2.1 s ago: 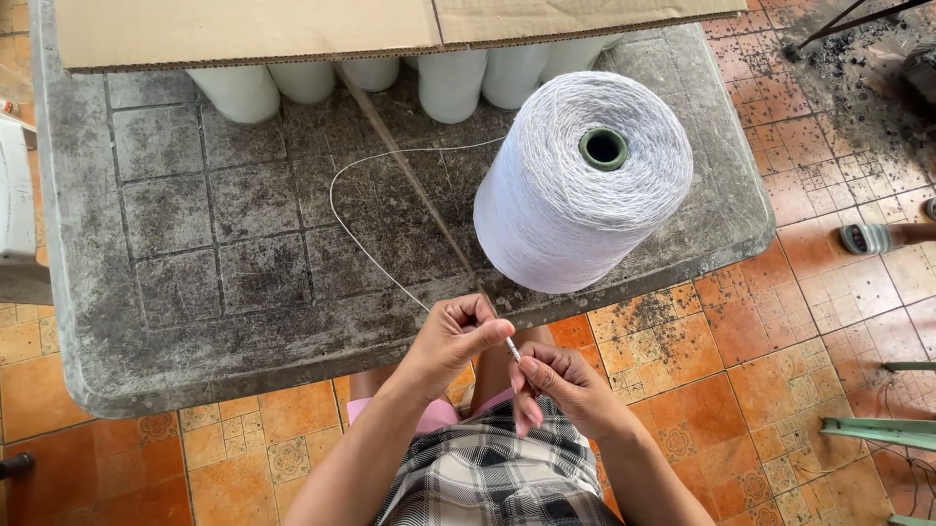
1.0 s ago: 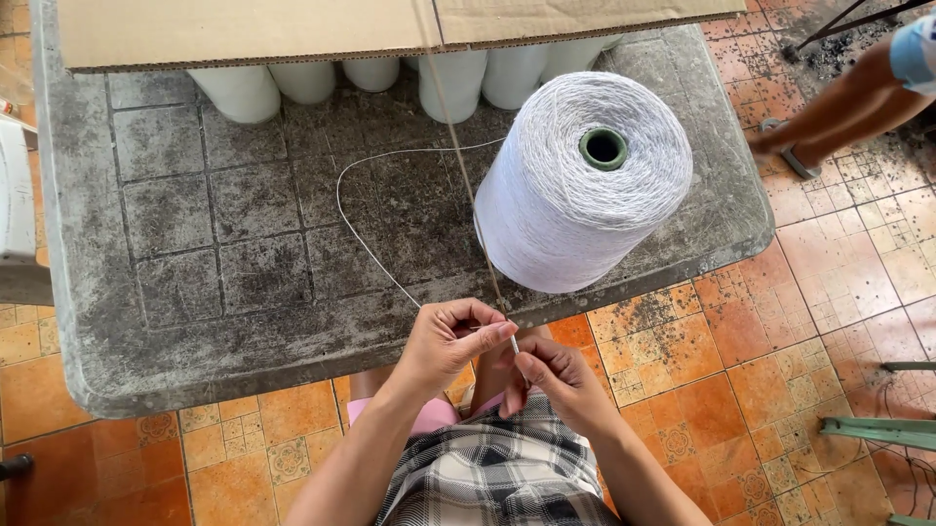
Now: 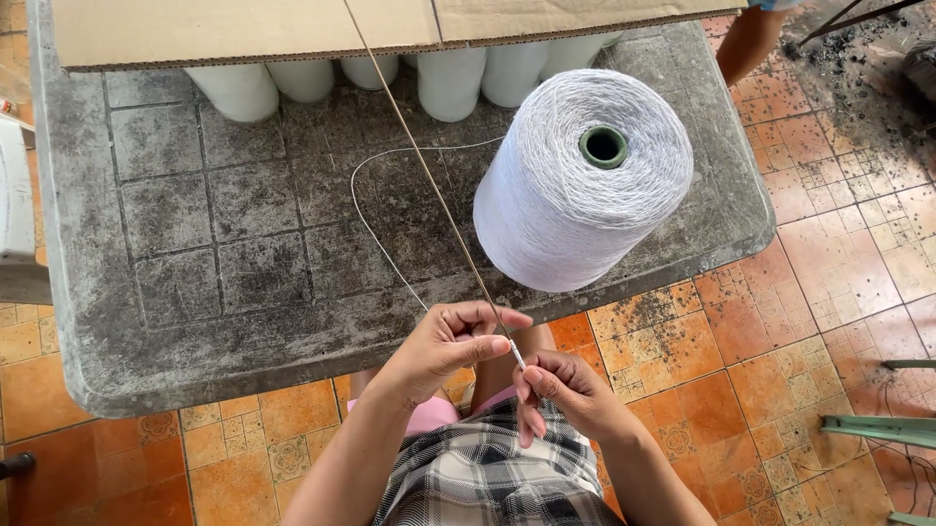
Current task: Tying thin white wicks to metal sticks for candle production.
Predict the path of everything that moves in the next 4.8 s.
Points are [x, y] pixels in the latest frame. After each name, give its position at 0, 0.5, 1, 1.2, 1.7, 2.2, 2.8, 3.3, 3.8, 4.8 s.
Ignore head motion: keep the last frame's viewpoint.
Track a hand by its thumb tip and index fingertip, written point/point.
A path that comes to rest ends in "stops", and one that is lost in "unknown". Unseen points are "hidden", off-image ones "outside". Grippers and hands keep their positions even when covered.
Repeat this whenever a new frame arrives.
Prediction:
thin metal stick: [445, 207] [437, 207] [452, 212] [453, 212] [441, 213] [453, 213] [495, 245] [436, 212] [446, 211] [497, 223]
thin white wick strand: [358, 209] [359, 209] [361, 210] [366, 209] [368, 210] [368, 210] [366, 213] [381, 211] [387, 210] [389, 211]
left hand: [507, 344]/[471, 350] [505, 344]/[526, 315] [516, 346]/[488, 344] [501, 338]/[518, 321] [505, 347]/[514, 341] [504, 341]/[513, 338] [517, 345]/[515, 347] [511, 344]/[525, 337] [506, 346]/[525, 336] [515, 337]/[511, 329]
right hand: [529, 372]/[527, 400] [528, 375]/[528, 403] [514, 373]/[510, 399] [525, 371]/[522, 399] [518, 375]/[511, 398] [529, 371]/[514, 395] [506, 364]/[486, 376] [524, 366]/[505, 383] [526, 368]/[510, 390] [496, 364]/[506, 340]

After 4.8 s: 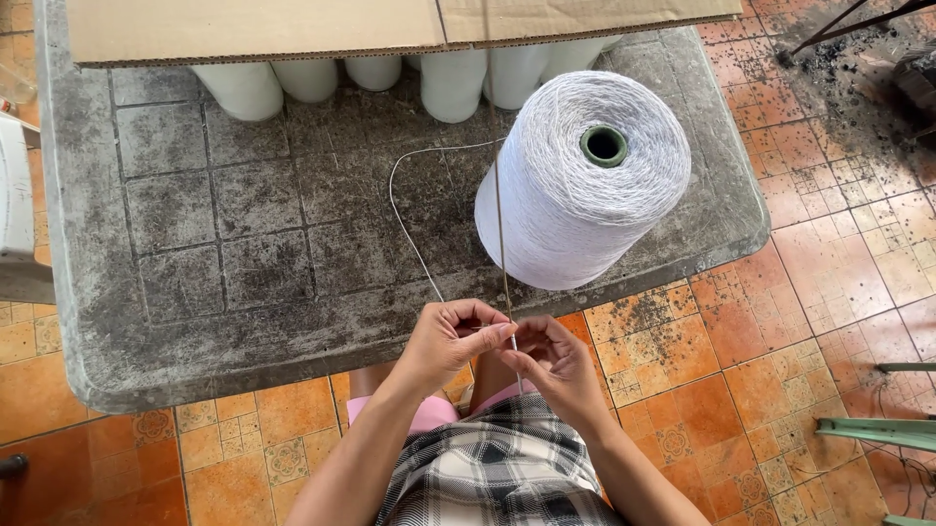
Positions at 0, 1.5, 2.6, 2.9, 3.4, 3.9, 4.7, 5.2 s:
thin metal stick: [500, 219] [459, 208] [468, 205] [466, 203] [495, 212] [513, 219] [521, 206] [489, 211]
thin white wick strand: [395, 207] [414, 203] [423, 197] [421, 199] [428, 203] [438, 209] [450, 207] [450, 206]
right hand: [499, 358]/[509, 335] [508, 358]/[513, 348] [532, 331]/[519, 350] [515, 340]/[518, 346] [510, 352]/[515, 350] [511, 356]/[518, 361] [513, 349]/[519, 353] [511, 348]/[524, 352]

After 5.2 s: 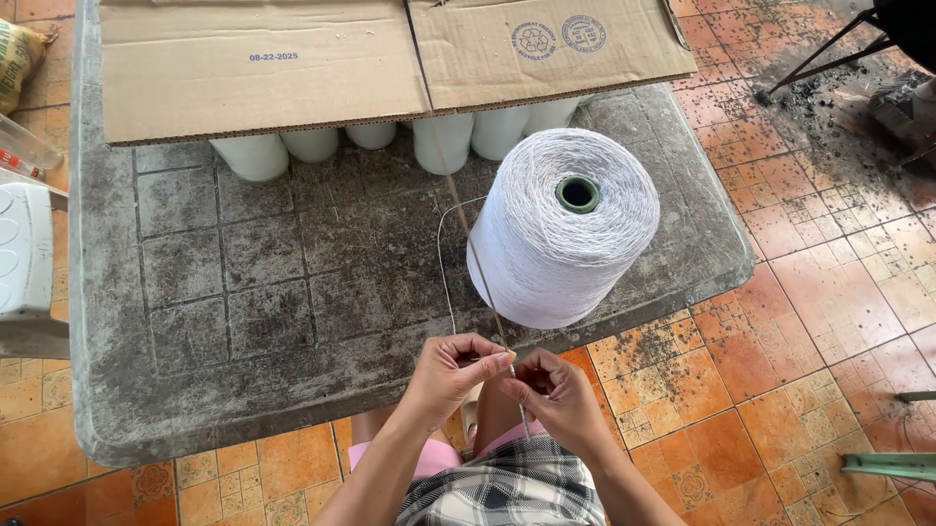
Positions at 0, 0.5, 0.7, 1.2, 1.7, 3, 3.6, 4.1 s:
thin metal stick: [475, 254] [488, 262] [477, 249] [475, 252] [472, 268] [486, 251] [492, 247] [448, 248]
thin white wick strand: [439, 251] [443, 260] [446, 260] [458, 265] [457, 266] [467, 278] [465, 281] [469, 300]
left hand: [510, 358]/[507, 361] [505, 352]/[505, 351] [502, 349]/[505, 349] [501, 350]/[506, 351] [498, 350]/[500, 349] [504, 353]/[506, 355] [507, 352]/[508, 349] [491, 337]/[489, 336]
right hand: [501, 385]/[514, 388] [504, 375]/[511, 383] [515, 374]/[501, 389] [513, 373]/[497, 394] [512, 369]/[498, 385] [507, 372]/[494, 375] [509, 368]/[504, 369] [529, 312]/[550, 294]

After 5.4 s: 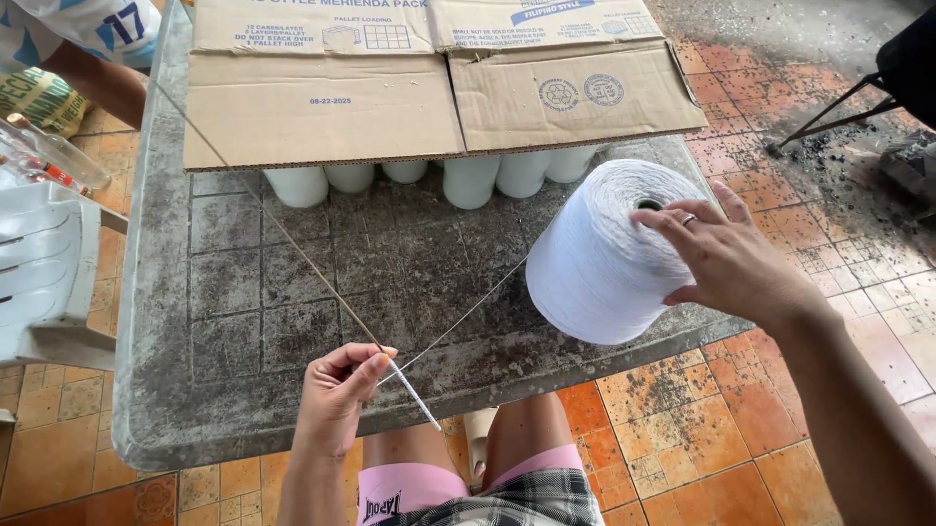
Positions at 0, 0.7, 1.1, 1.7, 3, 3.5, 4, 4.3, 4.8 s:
thin metal stick: [300, 256] [468, 288] [485, 276] [514, 284] [491, 276] [497, 285] [516, 307] [505, 309] [491, 287]
large cone of white wick thread: [614, 251] [635, 225] [658, 222] stops
thin white wick strand: [461, 319] [523, 307] [529, 299] [534, 295] [534, 299] [535, 298] [530, 302] [534, 299] [540, 294]
left hand: [380, 360]/[382, 354] [495, 385]/[497, 382] [518, 364]/[520, 361] [537, 361]/[542, 358] [530, 366]/[534, 362] [529, 370]/[535, 367] [529, 375]/[533, 367] [535, 383]/[528, 384] [541, 385]/[549, 372]
right hand: [669, 311]/[633, 213] [650, 273]/[647, 192] [565, 364]/[570, 329] [542, 375]/[531, 378] [542, 377]/[539, 382] [546, 383]/[539, 407] [532, 389]/[527, 391] [531, 397]/[523, 410] [547, 390]/[542, 416]

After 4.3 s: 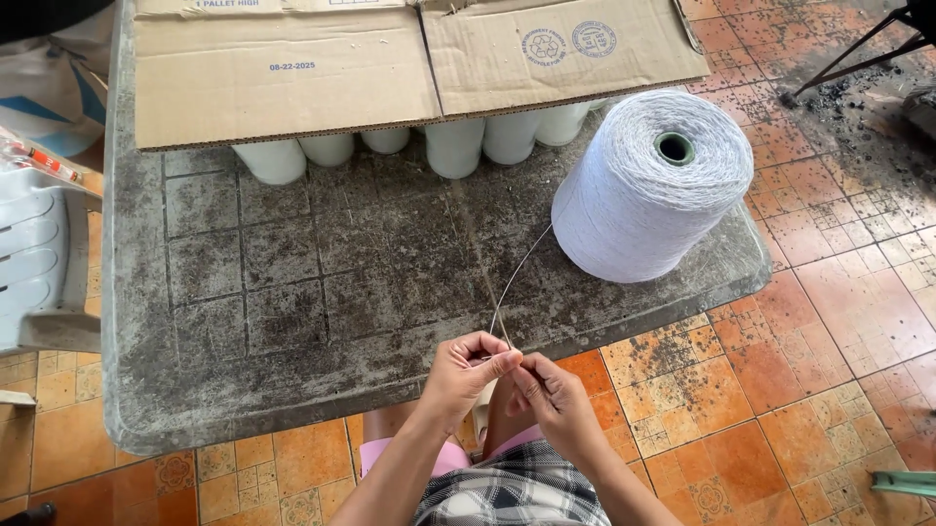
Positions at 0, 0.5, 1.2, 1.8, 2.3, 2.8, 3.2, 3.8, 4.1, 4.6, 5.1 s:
thin metal stick: [486, 283] [470, 261] [452, 269] [466, 250] [438, 269] [447, 269] [439, 279] [462, 261] [473, 265] stops
left hand: [518, 359]/[511, 361] [524, 362]/[534, 347] [523, 358]/[505, 357] [514, 344]/[519, 337] [509, 343]/[515, 342] [506, 357]/[515, 313] [517, 348]/[520, 348] [515, 352]/[513, 347] [516, 351]/[521, 345] [517, 350]/[515, 348] [517, 349]/[528, 343]
right hand: [514, 374]/[507, 387] [530, 367]/[526, 392] [521, 370]/[514, 383] [529, 360]/[537, 370] [530, 358]/[540, 360] [534, 357]/[527, 335] [527, 361]/[527, 344] [521, 365]/[515, 358] [527, 363]/[513, 384] [526, 369]/[511, 373] [533, 361]/[524, 384]

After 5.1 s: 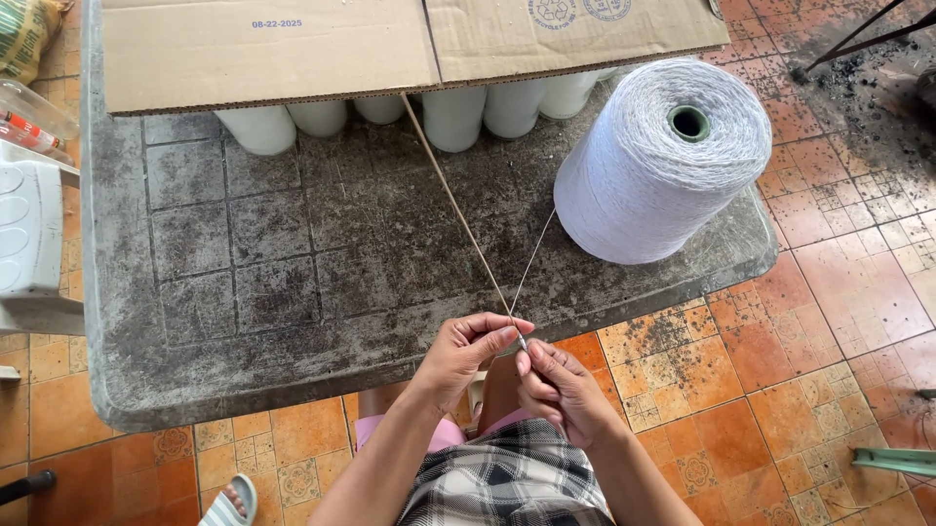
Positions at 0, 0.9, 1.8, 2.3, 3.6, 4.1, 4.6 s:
thin metal stick: [477, 248] [453, 255] [431, 267] [450, 254] [645, 377] outside outside
thin white wick strand: [529, 263] [532, 264] [517, 263] [536, 236] [541, 295] [827, 195] [646, 324]
left hand: [516, 334]/[527, 329] [505, 331]/[520, 309] [512, 339]/[491, 343] [509, 338]/[513, 333] [558, 308]/[542, 306] [728, 115]/[720, 113] [428, 213]/[444, 215]
right hand: [532, 347]/[522, 370] [526, 354]/[520, 379] [504, 358]/[509, 344] [522, 351]/[514, 356] [692, 316]/[657, 336] outside outside

